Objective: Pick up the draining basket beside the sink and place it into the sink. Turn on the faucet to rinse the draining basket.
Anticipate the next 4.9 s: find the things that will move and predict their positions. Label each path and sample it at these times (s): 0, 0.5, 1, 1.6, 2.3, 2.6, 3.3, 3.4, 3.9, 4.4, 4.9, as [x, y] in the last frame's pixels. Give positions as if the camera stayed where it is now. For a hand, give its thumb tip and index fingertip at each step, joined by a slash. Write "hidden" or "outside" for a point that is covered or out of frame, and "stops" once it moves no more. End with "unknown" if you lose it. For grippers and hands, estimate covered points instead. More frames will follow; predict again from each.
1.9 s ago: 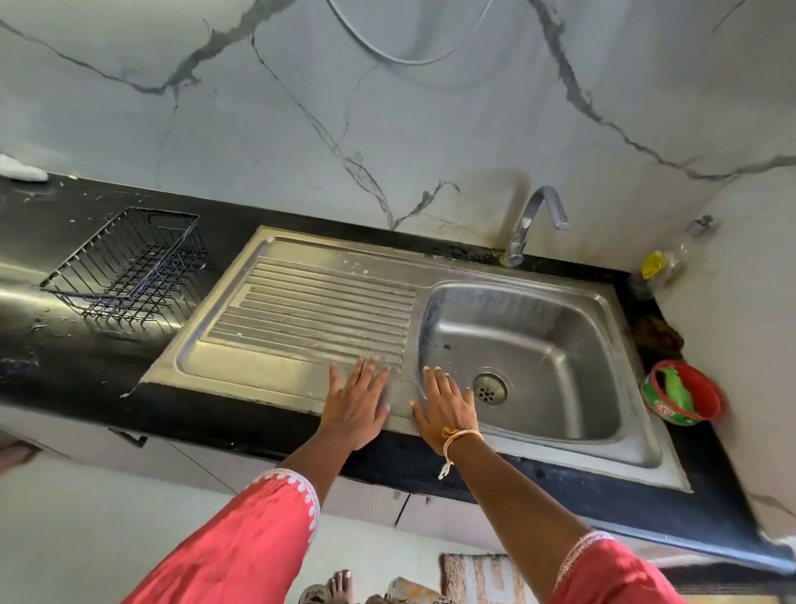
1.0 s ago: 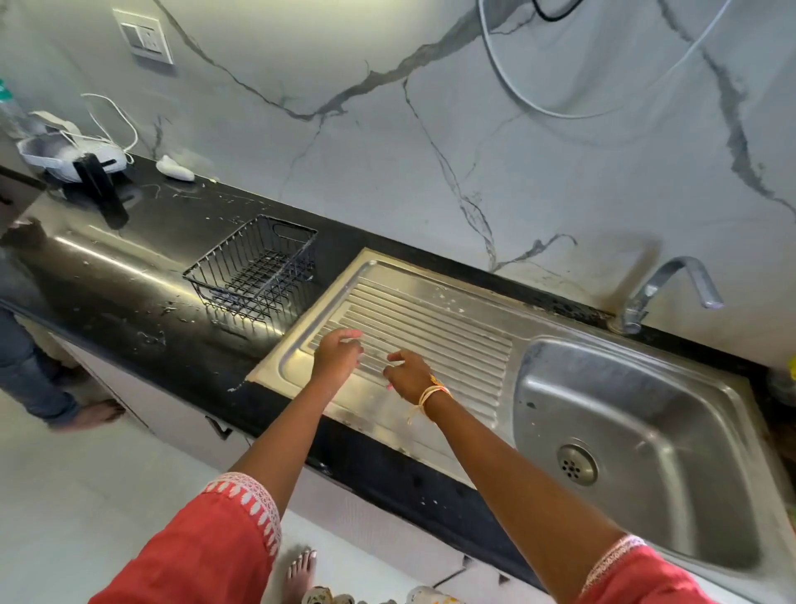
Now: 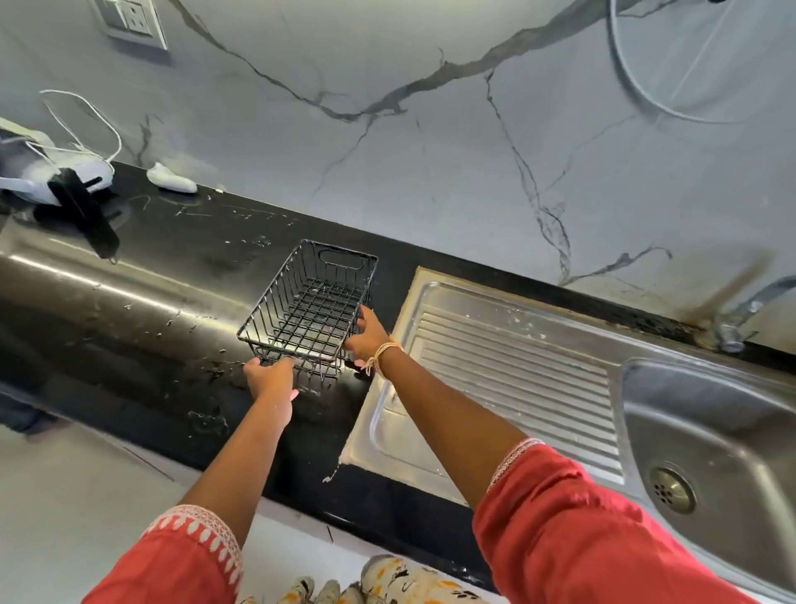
black wire draining basket: [311, 305] [319, 298] [487, 327] [746, 442] [773, 447] [754, 438] [700, 420] [702, 422] [756, 419] [757, 405] [727, 404]
left hand: [289, 364]/[258, 359] [261, 345]/[247, 336] [434, 331]/[427, 323] [672, 430]/[662, 430] [702, 438]/[703, 446] [685, 422]/[678, 423] [642, 421]/[653, 420] [646, 423]/[656, 423] [695, 407]/[693, 426] [685, 385]/[694, 420] [665, 385]/[648, 406]
right hand: [348, 349]/[360, 309] [341, 331]/[367, 304] [521, 348]/[547, 332] outside outside outside [748, 349]/[724, 339] [764, 350]/[746, 341] outside outside outside

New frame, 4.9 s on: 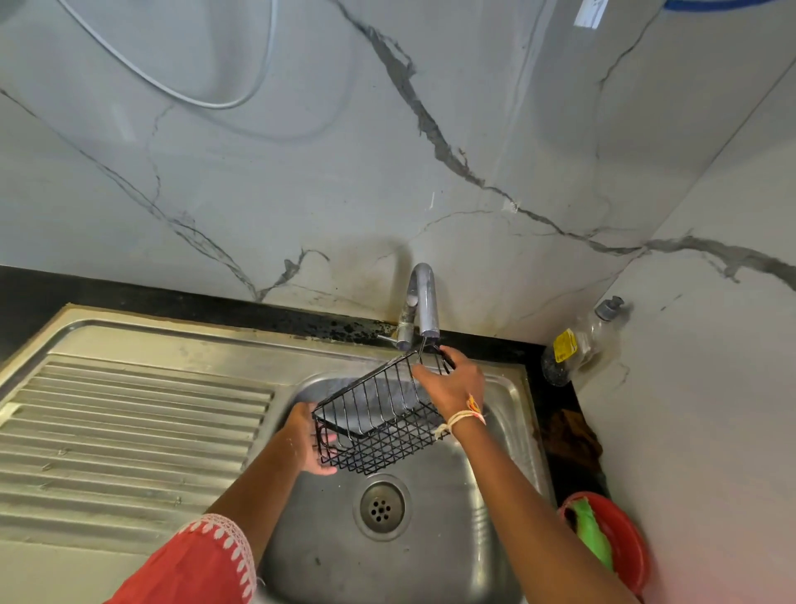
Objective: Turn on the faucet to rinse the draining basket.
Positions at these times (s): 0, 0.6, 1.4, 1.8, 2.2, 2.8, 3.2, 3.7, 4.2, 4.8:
black wire draining basket: [383, 412] [412, 404] [429, 414] [428, 406] [396, 399] [378, 410] [402, 415] [421, 415] [437, 412] [397, 401]
left hand: [320, 404]/[322, 427] [361, 359]/[357, 373] [389, 359]/[385, 364] [370, 364]/[365, 371] [318, 382]/[330, 390] [312, 400]/[320, 427] [381, 385]/[362, 411] [414, 372]/[382, 402] [445, 370]/[414, 380] [380, 381]/[370, 392]
right hand: [412, 364]/[440, 344] [477, 383]/[475, 394] [490, 435]/[492, 446] [495, 413]/[497, 413] [456, 378]/[473, 364] [414, 372]/[436, 343] [400, 383]/[421, 349] [412, 382]/[422, 349] [480, 372]/[487, 364] [427, 363]/[443, 364]

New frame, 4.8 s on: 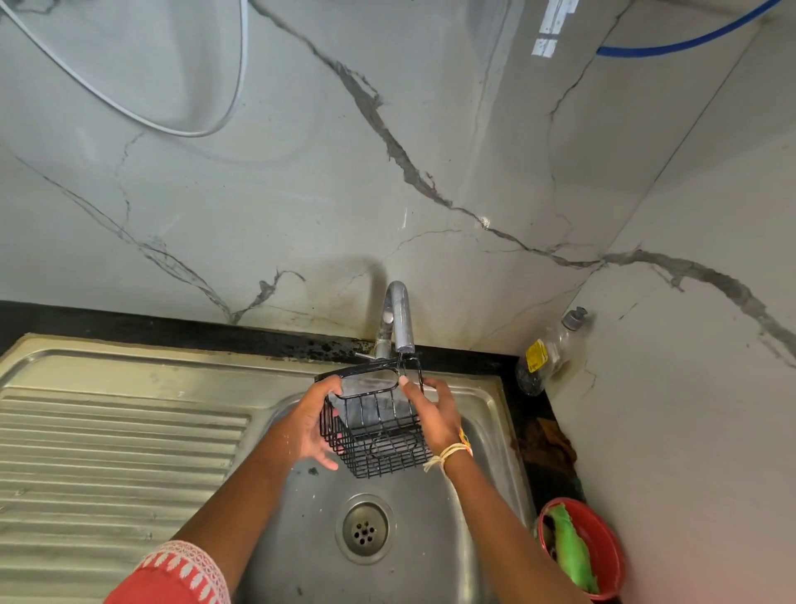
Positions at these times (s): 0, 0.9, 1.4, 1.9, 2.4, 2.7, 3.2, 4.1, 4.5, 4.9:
black wire draining basket: [376, 418] [386, 415] [396, 418] [404, 428] [388, 434] [389, 432] [388, 418] [401, 415] [389, 401] [381, 409]
left hand: [358, 399]/[349, 411] [368, 370]/[356, 393] [386, 353]/[366, 370] [398, 345]/[378, 367] [383, 350]/[361, 373] [362, 359]/[346, 388] [353, 362]/[347, 393] [404, 382]/[383, 385] [366, 376]/[358, 383] [344, 392]/[347, 404]
right hand: [404, 379]/[420, 379] [424, 371]/[425, 386] [439, 373]/[436, 387] [461, 360]/[449, 409] [447, 368]/[435, 414] [434, 353]/[437, 385] [425, 354]/[424, 382] [459, 397]/[454, 409] [431, 367]/[427, 378] [411, 374]/[423, 375]

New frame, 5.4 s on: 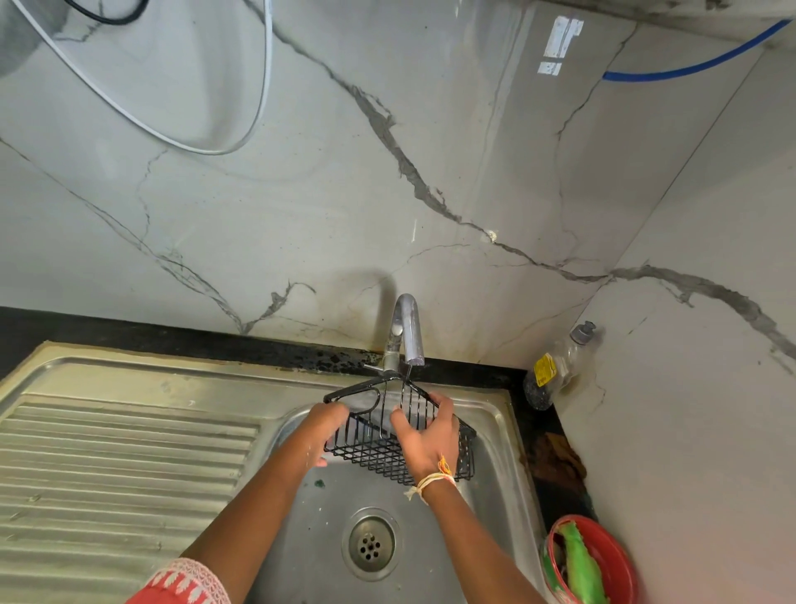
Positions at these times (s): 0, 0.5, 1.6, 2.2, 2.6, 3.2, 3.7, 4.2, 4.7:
black wire draining basket: [398, 430] [412, 431] [405, 426] [435, 420] [435, 420] [363, 434] [385, 425] [416, 422] [412, 428]
left hand: [343, 413]/[340, 419] [396, 387]/[364, 394] [366, 400]/[336, 411] [398, 397]/[388, 399] [395, 388]/[374, 391] [324, 453]/[324, 462] [339, 434]/[337, 441] [380, 395]/[362, 395] [377, 405]/[356, 402]
right hand: [392, 412]/[429, 394] [403, 406]/[445, 394] [460, 400]/[471, 409] [502, 429]/[502, 444] [500, 421]/[499, 438] [399, 401]/[423, 403] [427, 404]/[449, 411] [475, 414]/[479, 429] [472, 424]/[476, 437]

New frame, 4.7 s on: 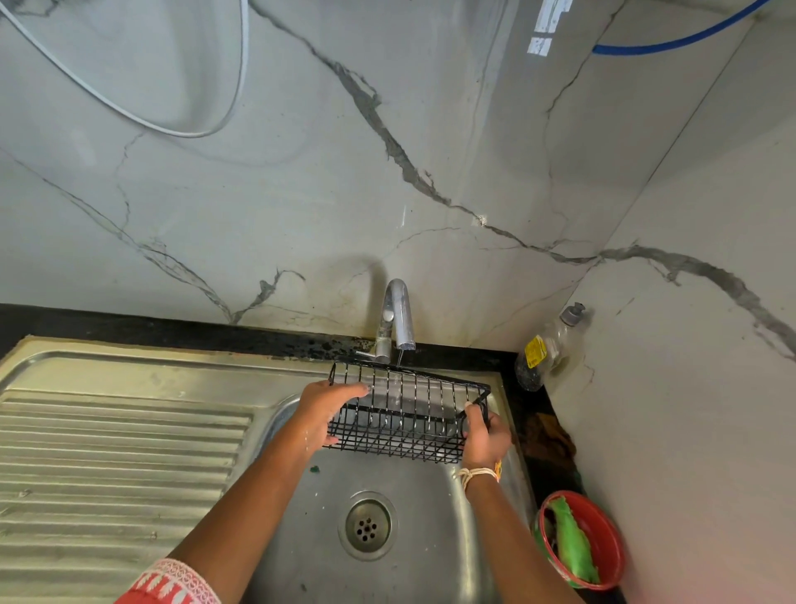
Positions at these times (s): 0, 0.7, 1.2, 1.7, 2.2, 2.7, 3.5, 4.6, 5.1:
black wire draining basket: [405, 412] [364, 422] [397, 425] [387, 426] [391, 427] [396, 422] [394, 420] [391, 422] [404, 413]
left hand: [370, 391]/[350, 389] [319, 436]/[319, 445] [397, 382]/[364, 403] [365, 380]/[342, 424] [343, 354]/[350, 422] [371, 379]/[373, 385] [349, 386]/[367, 406] [320, 392]/[338, 405] [316, 393]/[342, 407]
right hand: [465, 407]/[469, 420] [388, 386]/[413, 381] [366, 429]/[389, 390] [430, 380]/[436, 383] [428, 365]/[421, 395] [455, 368]/[441, 390] [372, 467]/[380, 448] [456, 442]/[444, 436] [474, 441]/[467, 401]

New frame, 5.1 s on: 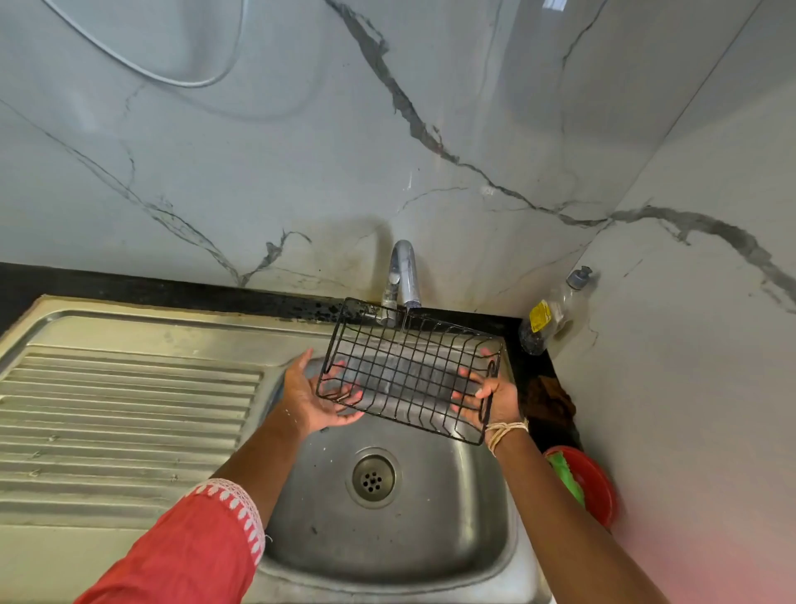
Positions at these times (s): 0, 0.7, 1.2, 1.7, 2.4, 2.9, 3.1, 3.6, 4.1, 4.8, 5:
black wire draining basket: [409, 371] [428, 340] [371, 333] [409, 341] [413, 335] [363, 335] [353, 337] [363, 335] [441, 340] [441, 370] [446, 369]
left hand: [324, 351]/[348, 365] [349, 342]/[371, 351] [293, 359]/[303, 353] [331, 355]/[339, 351] [351, 359]/[351, 355] [311, 363]/[310, 357] [281, 360]/[299, 357] [290, 350]/[311, 354] [368, 338]/[372, 349] [356, 349]/[378, 379] [362, 356]/[380, 384]
right hand: [477, 397]/[471, 361] [492, 351]/[498, 318] [437, 339]/[436, 308] [480, 347]/[478, 327] [482, 343]/[482, 318] [438, 343]/[436, 312] [426, 348]/[420, 316] [440, 344]/[432, 315] [510, 361]/[508, 336] [511, 330]/[510, 354] [516, 324]/[517, 368]

